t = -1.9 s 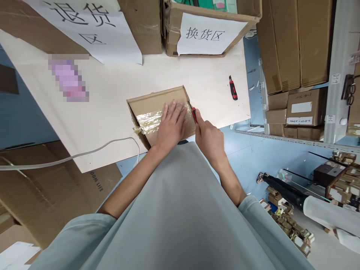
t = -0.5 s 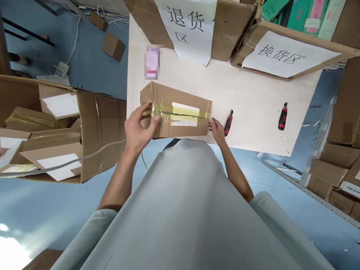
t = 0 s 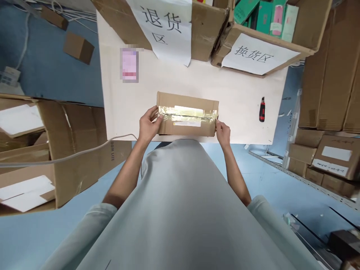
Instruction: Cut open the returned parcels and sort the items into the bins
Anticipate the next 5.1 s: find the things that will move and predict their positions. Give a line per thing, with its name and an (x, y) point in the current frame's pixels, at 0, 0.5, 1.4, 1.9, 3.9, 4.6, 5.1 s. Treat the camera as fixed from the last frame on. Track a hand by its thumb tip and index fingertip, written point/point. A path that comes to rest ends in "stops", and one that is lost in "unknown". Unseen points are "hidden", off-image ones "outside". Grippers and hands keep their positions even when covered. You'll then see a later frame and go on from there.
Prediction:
red and black utility knife: (220, 118) (225, 114) (173, 115) (202, 117) (225, 123) (220, 129) (220, 129)
left hand: (165, 115)/(159, 104) (164, 115)/(159, 107) (163, 117)/(165, 110) (163, 115)/(163, 110) (162, 113)/(160, 109) (164, 115)/(157, 109) (165, 118)/(161, 110)
right hand: (218, 120)/(213, 126) (222, 119)/(222, 120) (177, 119)/(177, 112) (211, 120)/(206, 118) (229, 127)/(226, 123) (210, 119)/(212, 105) (209, 119)/(212, 101)

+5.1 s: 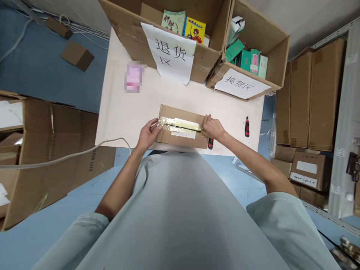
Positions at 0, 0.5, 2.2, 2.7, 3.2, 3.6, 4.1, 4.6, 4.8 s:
small taped cardboard parcel: (183, 127) (184, 125) (186, 128) (182, 128) (182, 129) (186, 124) (184, 127) (182, 132) (180, 135)
left hand: (164, 126)/(159, 119) (163, 126)/(159, 118) (162, 126)/(161, 121) (204, 134)/(212, 117) (207, 121)/(208, 121) (210, 109)/(210, 99) (177, 136)/(170, 132) (182, 143)/(181, 138) (207, 144)/(205, 138)
right hand: (203, 131)/(206, 116) (206, 124)/(208, 117) (176, 120)/(175, 110) (202, 134)/(215, 125) (201, 135)/(202, 131) (202, 136)/(210, 129) (196, 150)/(200, 138) (208, 133)/(211, 137) (205, 130)/(208, 131)

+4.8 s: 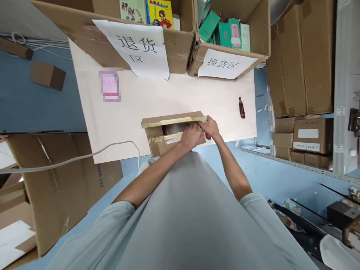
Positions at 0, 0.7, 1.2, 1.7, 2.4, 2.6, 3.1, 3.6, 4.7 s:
small taped cardboard parcel: (174, 133) (175, 106) (175, 109) (175, 109) (166, 114) (169, 111) (173, 111) (168, 113) (163, 111)
white foam wrapping sheet: (175, 129) (175, 129) (175, 129) (175, 129) (175, 129) (175, 129) (175, 129) (175, 129) (173, 111)
left hand: (202, 136)/(199, 130) (197, 133)/(196, 135) (173, 119)/(170, 116) (169, 114)/(164, 115) (131, 112)/(128, 105) (142, 110)/(138, 109) (140, 118)/(139, 108) (163, 115)/(166, 100) (187, 117)/(190, 117)
right hand: (198, 122)/(202, 122) (201, 99)/(202, 103) (198, 106)/(200, 102) (193, 94)/(199, 89) (189, 91)/(188, 93) (181, 103)/(181, 103) (194, 115)/(195, 115) (194, 125)/(199, 112) (189, 128)/(195, 112)

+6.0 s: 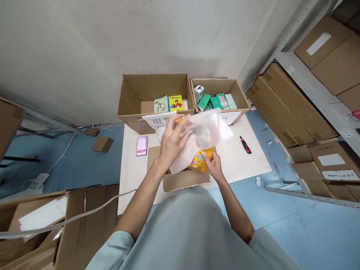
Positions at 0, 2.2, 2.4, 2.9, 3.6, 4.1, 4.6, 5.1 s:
small taped cardboard parcel: (180, 171) (180, 171) (184, 158) (172, 155) (167, 152) stops
white foam wrapping sheet: (200, 135) (226, 154) (226, 154) (226, 154) (225, 155) (223, 156) (220, 143) (224, 150)
orange children's book: (200, 157) (228, 161) stops
left hand: (191, 131)/(191, 119) (213, 156)/(213, 152) (174, 161)/(168, 152) (148, 169)/(145, 166) (195, 160)/(197, 155) (222, 167)/(224, 158) (225, 141)/(219, 139) (225, 149)/(222, 142)
right hand: (202, 152)/(200, 151) (234, 157)/(232, 156) (216, 159)/(213, 158) (196, 153)/(194, 155) (222, 161)/(229, 156) (223, 164)/(220, 162) (223, 157)/(222, 148) (227, 145)/(221, 136)

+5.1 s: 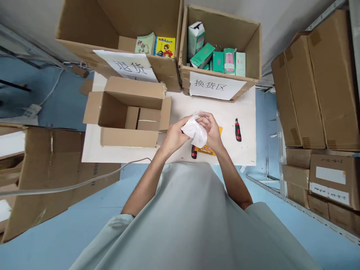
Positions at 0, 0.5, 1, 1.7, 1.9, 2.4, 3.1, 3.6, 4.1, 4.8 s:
white foam wrapping sheet: (195, 130) (135, 105) (142, 116) stops
orange children's book: (209, 144) (209, 144) (208, 138) (211, 130) (210, 131) (206, 125) (216, 130) (213, 137) (208, 125) (202, 132)
left hand: (193, 130)/(194, 119) (136, 107)/(122, 100) (197, 148)/(200, 141) (202, 138)/(201, 122) (202, 131)/(205, 119) (201, 125)/(195, 125) (218, 146)/(214, 134) (200, 143)/(201, 139) (212, 142)/(209, 135) (189, 136)/(188, 129)
right hand: (193, 124)/(195, 111) (184, 123)/(183, 121) (214, 145)/(215, 146) (217, 139)/(217, 137) (220, 130)/(217, 126) (218, 132)/(218, 122) (223, 131)/(218, 128) (225, 140)/(219, 134) (203, 138)/(206, 125) (218, 139)/(211, 132)

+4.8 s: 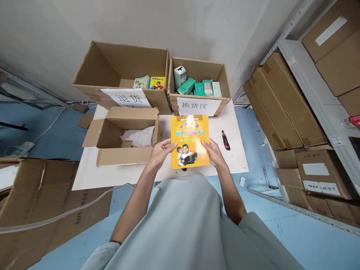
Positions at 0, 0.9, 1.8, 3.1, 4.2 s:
orange children's book: (190, 141) (186, 145) (187, 140) (117, 58) (122, 86)
left hand: (178, 143)/(178, 140) (167, 141)/(168, 141) (171, 140)/(164, 146) (76, 61)/(72, 47) (134, 143)/(137, 140)
right hand: (202, 141)/(197, 139) (201, 142)/(199, 138) (200, 142)/(203, 147) (151, 67)/(151, 71) (178, 175)/(178, 174)

